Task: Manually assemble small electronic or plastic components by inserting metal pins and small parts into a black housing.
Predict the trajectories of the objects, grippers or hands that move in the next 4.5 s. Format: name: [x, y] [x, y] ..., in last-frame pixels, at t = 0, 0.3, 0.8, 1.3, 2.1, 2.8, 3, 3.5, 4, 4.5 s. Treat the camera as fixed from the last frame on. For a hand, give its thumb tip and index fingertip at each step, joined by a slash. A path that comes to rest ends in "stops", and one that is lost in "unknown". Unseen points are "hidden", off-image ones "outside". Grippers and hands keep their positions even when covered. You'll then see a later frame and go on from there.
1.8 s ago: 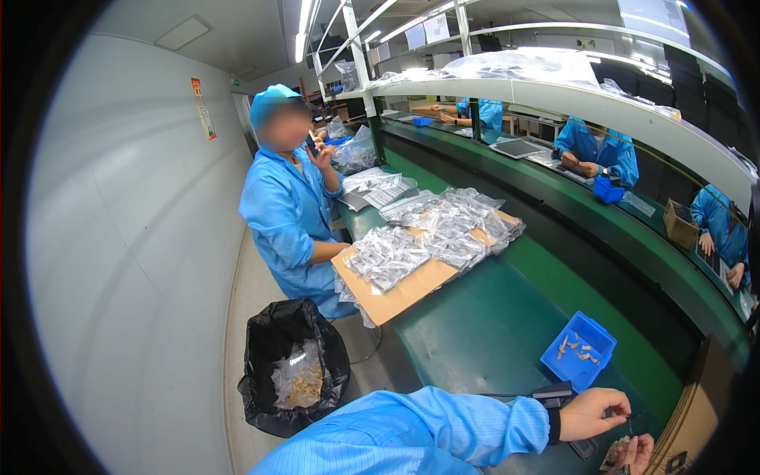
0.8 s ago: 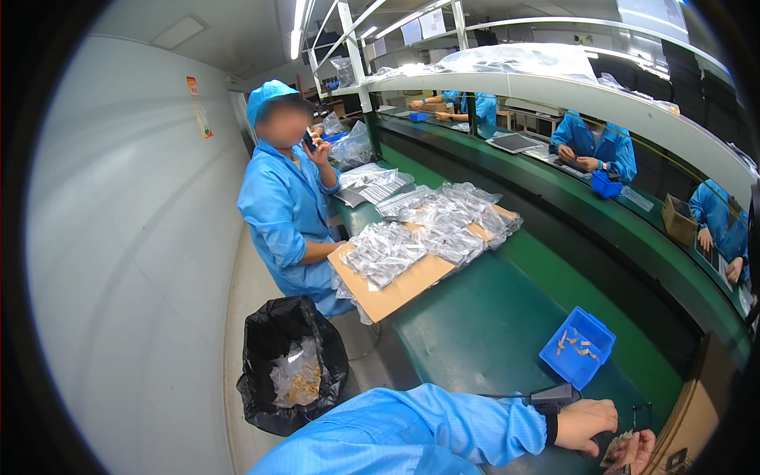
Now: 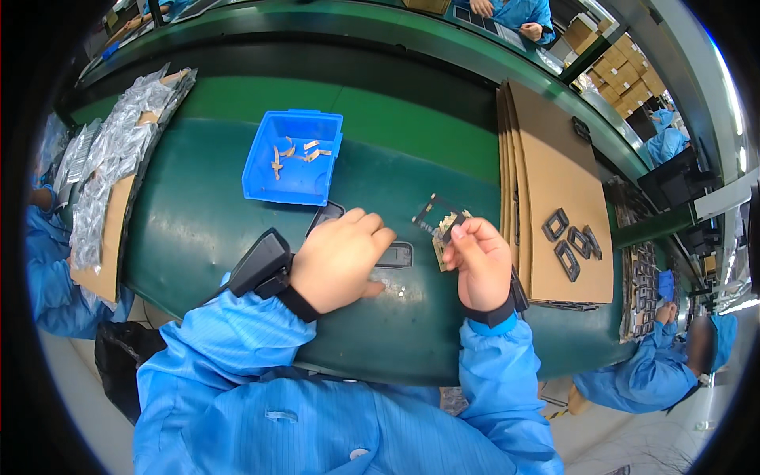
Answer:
thin black faceplate frame: [438, 220] [422, 247] [436, 234] [430, 240] [410, 268] [408, 268] [408, 269] [408, 268] [407, 267] [395, 261]
black plastic housing: [389, 255] [384, 261] [394, 277] [404, 294] [403, 269] [404, 271] [404, 272] [404, 269] [403, 268] [394, 265]
left hand: [374, 283]/[389, 240] [371, 281]/[381, 244] [382, 283]/[404, 270] [382, 307]/[384, 286] [386, 287]/[381, 267] [387, 290]/[392, 266] [386, 291]/[391, 266] [385, 285]/[391, 266] [387, 284]/[389, 280] [391, 301]/[394, 284]
right hand: [455, 231]/[455, 233] [436, 248]/[439, 249] [450, 242]/[453, 241] [449, 245]/[452, 244] [428, 269]/[433, 271] [426, 271]/[432, 274] [425, 271]/[431, 276] [425, 270]/[431, 273] [423, 268]/[431, 272] [427, 257]/[431, 257]

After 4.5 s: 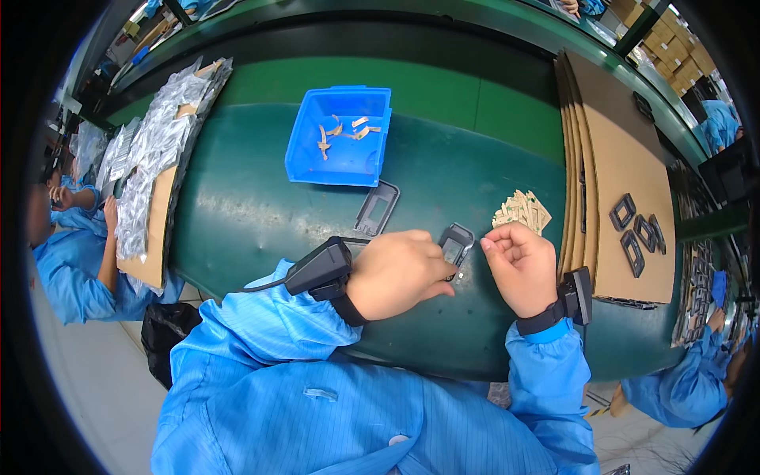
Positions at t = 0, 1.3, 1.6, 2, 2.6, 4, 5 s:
thin black faceplate frame: [454, 247] [454, 251] [454, 249] [455, 253] [458, 253] [455, 244] [446, 218]
black plastic housing: [452, 252] [453, 254] [453, 253] [454, 256] [457, 258] [454, 249] [439, 220]
left hand: [447, 289]/[452, 272] [424, 257]/[438, 242] [425, 256]/[436, 244] [426, 258]/[444, 242] [430, 269]/[439, 251] [438, 253]/[443, 235] [426, 211]/[437, 197]
right hand: [487, 243]/[492, 244] [484, 262]/[479, 247] unknown

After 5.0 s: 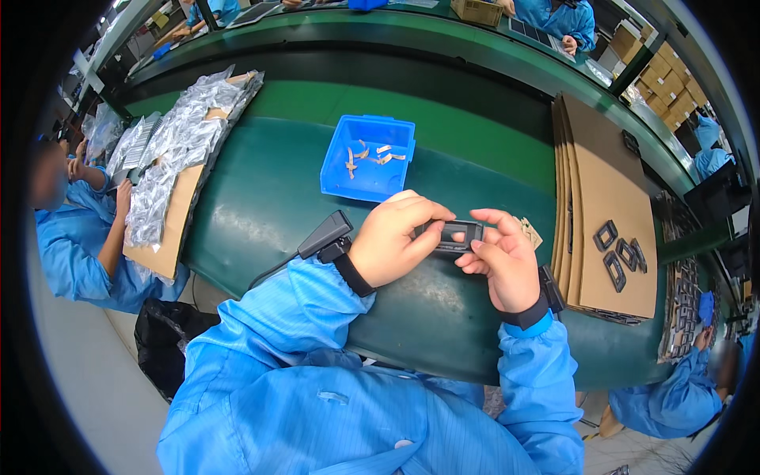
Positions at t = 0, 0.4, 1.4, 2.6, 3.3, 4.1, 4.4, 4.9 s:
thin black faceplate frame: [455, 235] [448, 246] [450, 235] [451, 236] [466, 230] [467, 246] [463, 250] [460, 251]
black plastic housing: [449, 236] [444, 247] [446, 240] [448, 241] [464, 234] [465, 250] [459, 250] [456, 251]
tan adhesive backing strip: hidden hidden [452, 238] [451, 237] [412, 171] hidden hidden hidden
left hand: [439, 228]/[449, 217] [446, 233]/[448, 226] [432, 224]/[433, 217] [432, 224]/[434, 214] [384, 169]/[383, 162] [451, 252]/[464, 226] [454, 262]/[463, 242] [455, 265]/[461, 244]
right hand: [477, 238]/[475, 217] [471, 238]/[466, 233] [447, 272]/[460, 252] [445, 273]/[458, 254] [463, 253]/[474, 233] [479, 246]/[474, 238] [471, 252]/[471, 244] [469, 255]/[469, 249]

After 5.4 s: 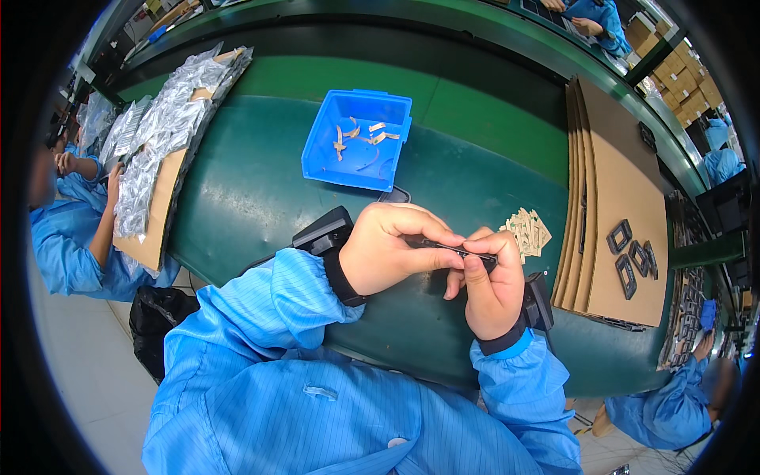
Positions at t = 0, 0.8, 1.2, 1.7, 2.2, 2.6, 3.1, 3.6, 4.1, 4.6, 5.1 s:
thin black faceplate frame: [461, 251] [457, 255] [452, 262] [455, 244] [467, 252] [464, 257] [462, 231] [453, 231] [459, 223] [457, 225] [451, 226]
black plastic housing: [457, 251] [453, 256] [448, 264] [453, 249] [468, 256] [463, 262] [457, 242] [450, 239] [456, 227] [454, 230] [447, 229]
left hand: [454, 270]/[459, 245] [451, 244]/[455, 234] [449, 249]/[423, 246] [444, 238]/[431, 240] [446, 234]/[437, 234] [452, 233]/[451, 232] [445, 232]/[442, 221] [433, 223]/[436, 216] [443, 247]/[449, 233] [440, 247]/[443, 239] [439, 251]/[442, 239]
right hand: [467, 256]/[469, 250] [494, 234]/[470, 237] [492, 232]/[462, 241] [449, 250]/[440, 219] [465, 252]/[461, 223] [465, 251]/[452, 231] [479, 238]/[471, 224] [457, 258]/[463, 231] [452, 261]/[462, 234] [446, 264]/[456, 238] [448, 268]/[455, 248]

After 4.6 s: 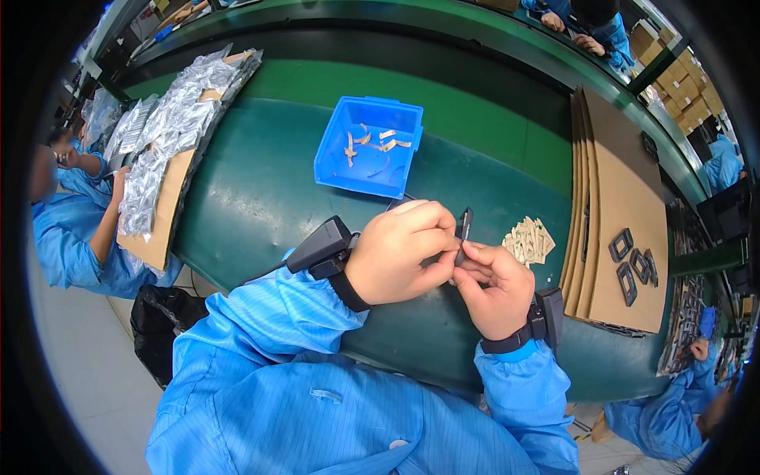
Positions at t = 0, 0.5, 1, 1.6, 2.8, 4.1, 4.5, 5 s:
black plastic housing: [462, 237] [456, 237] [451, 238] [454, 248] [456, 253] [466, 253] stops
right hand: [454, 271]/[463, 246] [455, 275]/[463, 255] [457, 274]/[466, 258] [462, 267]/[474, 251] [465, 268]/[476, 252] [468, 266]/[480, 245] stops

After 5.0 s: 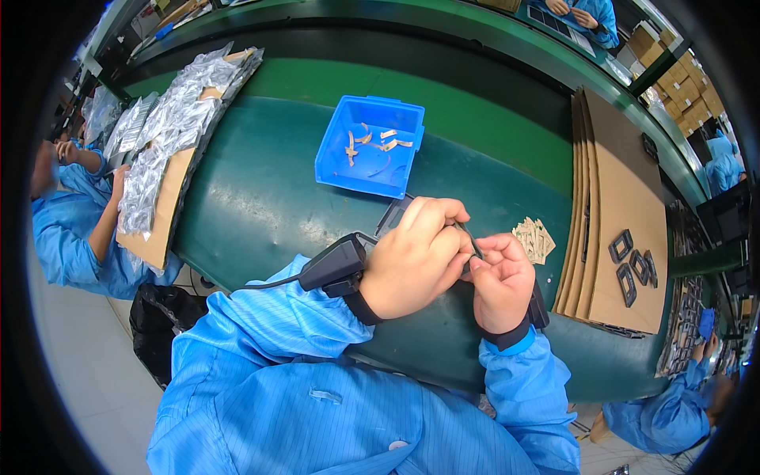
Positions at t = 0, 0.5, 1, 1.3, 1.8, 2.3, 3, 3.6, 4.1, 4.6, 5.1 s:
thin black faceplate frame: [471, 242] [474, 249] [474, 249] [467, 240] [466, 237] [469, 236] [462, 251] [463, 253] [466, 252] [465, 255] [464, 263]
black plastic housing: [468, 253] [470, 257] [470, 260] [467, 252] [468, 242] [471, 240] [459, 257] [460, 259] [461, 257] [461, 262] [458, 270]
tan adhesive backing strip: hidden hidden hidden [466, 241] [405, 145] [371, 147] stops
left hand: [457, 257]/[460, 247] [460, 261]/[464, 253] [459, 263]/[465, 255] [450, 247]/[456, 237] [395, 164]/[391, 154] [359, 148]/[361, 140] [449, 247]/[464, 227] [450, 251]/[464, 234] [452, 251]/[468, 232] [464, 262]/[475, 237] [461, 258]/[473, 239]
right hand: [470, 264]/[478, 243] [472, 265]/[484, 256] [474, 267]/[485, 259] [477, 261]/[484, 254] [485, 260]/[493, 249] [492, 255]/[493, 240] [484, 263]/[481, 246] [486, 261]/[482, 245] [475, 260]/[476, 237] [474, 256]/[474, 248] [480, 254]/[473, 251]

